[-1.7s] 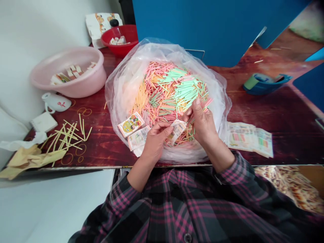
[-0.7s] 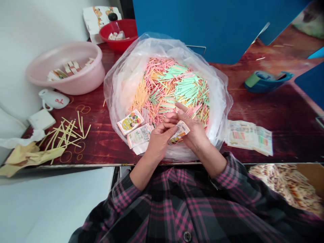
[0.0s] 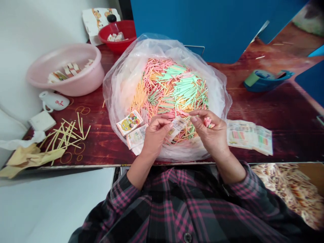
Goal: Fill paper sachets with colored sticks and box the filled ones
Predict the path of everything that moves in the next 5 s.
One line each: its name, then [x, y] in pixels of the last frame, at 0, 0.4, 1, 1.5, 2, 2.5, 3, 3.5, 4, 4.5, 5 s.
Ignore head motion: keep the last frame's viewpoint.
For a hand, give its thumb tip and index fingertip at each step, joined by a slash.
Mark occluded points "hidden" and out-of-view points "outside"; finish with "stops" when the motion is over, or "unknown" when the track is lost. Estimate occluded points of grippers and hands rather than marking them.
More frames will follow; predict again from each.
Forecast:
printed paper sachet: [175, 128] [173, 130] [177, 131] [179, 134] [178, 135] [174, 127] [178, 126] [250, 120] [235, 134] stops
printed paper sachet: [137, 137] [137, 137] [137, 137] [137, 137] [137, 137] [137, 137] [137, 137] [137, 137] [146, 135] [163, 128] [167, 141]
bunch of colored sticks: [208, 122] [194, 126] [220, 110] [206, 118] [191, 121] [173, 129] [178, 130] [240, 124] [236, 135] stops
left hand: [175, 124]/[170, 125] [174, 126]/[172, 126] [175, 126]/[170, 127] [179, 127]/[172, 129] [179, 129]/[173, 128] [173, 122]/[167, 123] [179, 129]/[174, 125] [150, 131]/[151, 128] [144, 133]/[145, 134] [168, 136]/[167, 127] [165, 137]/[166, 130]
right hand: [187, 118]/[186, 118] [177, 126]/[179, 126] [219, 92]/[198, 98] [205, 103]/[185, 107] [177, 118]/[169, 122] [184, 116]/[177, 109] [177, 123]/[179, 121] [238, 120]/[242, 108] [246, 124]/[250, 114] [167, 132]/[170, 141] [170, 137]/[180, 148]

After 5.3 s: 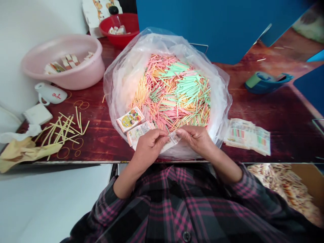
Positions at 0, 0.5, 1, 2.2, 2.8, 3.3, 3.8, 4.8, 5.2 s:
printed paper sachet: [171, 140] [181, 152] [181, 149] [168, 126] [180, 127] [174, 127] [173, 127] [177, 126] [176, 127]
bunch of colored sticks: hidden hidden hidden [182, 110] [182, 108] [201, 106] [200, 121] [200, 110] [190, 113]
left hand: [169, 139]/[169, 141] [177, 150]/[176, 153] [176, 148]/[175, 150] [164, 125]/[162, 126] [175, 124]/[170, 125] [171, 124]/[168, 125] [170, 123]/[168, 124] [174, 122]/[170, 124] [175, 122]/[171, 124]
right hand: [176, 129]/[177, 138] [180, 133]/[171, 129] [180, 125]/[175, 124] [175, 112]/[176, 118] [187, 97]/[183, 101] [194, 96]/[189, 103] [181, 117]/[181, 124] [207, 89]/[190, 105] [190, 98]/[177, 113]

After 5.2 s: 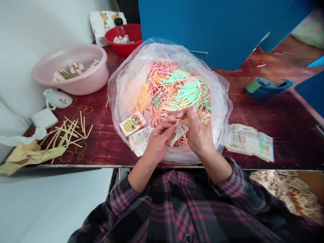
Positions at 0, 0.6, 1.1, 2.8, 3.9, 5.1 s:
printed paper sachet: [178, 133] [176, 129] [183, 126] [239, 140] stops
printed paper sachet: [140, 139] [140, 139] [140, 139] [148, 137] [156, 148] [145, 138]
bunch of colored sticks: [191, 120] [177, 129] [183, 128] [239, 142] stops
left hand: [177, 127]/[172, 129] [174, 124]/[171, 126] [182, 133]/[176, 130] [145, 134]/[145, 137] [156, 145]/[157, 149] [145, 138]/[148, 140]
right hand: [191, 105]/[178, 119] [187, 112]/[177, 111] [184, 124]/[184, 116] unknown

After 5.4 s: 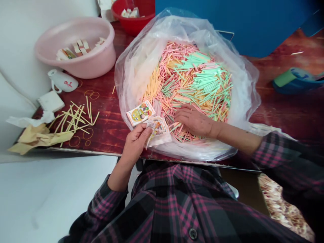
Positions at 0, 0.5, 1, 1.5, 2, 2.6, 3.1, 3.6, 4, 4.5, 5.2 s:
printed paper sachet: [156, 129] [200, 130] [188, 122] [179, 118] [185, 127] [188, 130] [187, 127] [186, 122] [192, 113] [276, 128] [264, 140]
bunch of colored sticks: [177, 124] [185, 116] [196, 104] [200, 104] [226, 102] [207, 111] [187, 127] [184, 126] [190, 117] [272, 131] [264, 140]
left hand: [151, 128]/[153, 129] [200, 130]/[199, 134] [186, 122]/[187, 126] [176, 119]/[173, 119] [182, 124]/[177, 124] [187, 123]/[180, 123] [185, 120]/[180, 121] [182, 117]/[177, 116] [188, 122]/[183, 112] [157, 131]/[158, 127] [152, 128]/[154, 131]
right hand: [179, 122]/[175, 125] [184, 129]/[186, 132] [188, 111]/[186, 117] [193, 107]/[193, 116] [231, 90]/[210, 96] [209, 104]/[197, 108] [195, 109]/[196, 94] [196, 107]/[191, 102] [192, 111]/[192, 107] [276, 122]/[270, 118] [201, 123]/[195, 126]

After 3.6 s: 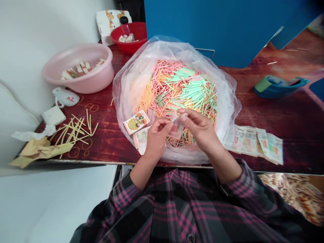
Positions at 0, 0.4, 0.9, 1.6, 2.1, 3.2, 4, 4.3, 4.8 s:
printed paper sachet: [176, 128] [180, 120] [256, 129] [248, 141] stops
printed paper sachet: [141, 139] [141, 139] [141, 139] [148, 138] [152, 131] [151, 130] [159, 131] [161, 129] [167, 131]
bunch of colored sticks: [175, 132] [180, 124] [254, 132] [249, 141] stops
bunch of colored sticks: hidden hidden hidden hidden hidden hidden [184, 117] [184, 119] [191, 109]
left hand: [173, 124]/[169, 124] [179, 128]/[174, 119] [152, 138]/[152, 134] [147, 136]/[150, 138] [162, 131]/[153, 114] [151, 128]/[150, 131] [156, 132]/[156, 132] [161, 131]/[157, 130] [167, 133]/[162, 133]
right hand: [182, 115]/[179, 111] [180, 118]/[181, 115] [256, 124]/[251, 121] [189, 129]/[185, 131] [166, 125]/[167, 126] [176, 137]/[174, 137] [179, 121]/[180, 126] [178, 124]/[177, 127] [192, 101]/[184, 104]

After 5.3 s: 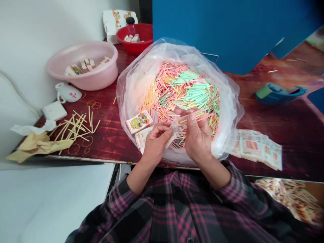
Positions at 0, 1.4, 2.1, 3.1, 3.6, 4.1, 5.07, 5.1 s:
printed paper sachet: [174, 131] [178, 127] [256, 133] [245, 143] stops
printed paper sachet: [142, 138] [142, 138] [142, 138] [156, 135] [170, 127] [180, 133] [169, 134] [169, 134]
bunch of colored sticks: [191, 118] [177, 130] [249, 136] [246, 144] stops
left hand: [174, 131]/[170, 132] [179, 131]/[173, 121] [154, 138]/[154, 135] [153, 133]/[152, 135] [170, 130]/[164, 115] [177, 128]/[177, 124] [164, 134]/[162, 136] [164, 134]/[162, 136]
right hand: [191, 114]/[186, 115] [179, 121]/[182, 109] [249, 130]/[246, 124] [181, 132]/[174, 131] [175, 125]/[175, 131] [182, 123]/[192, 134] [189, 130]/[182, 130] [189, 130]/[181, 130]

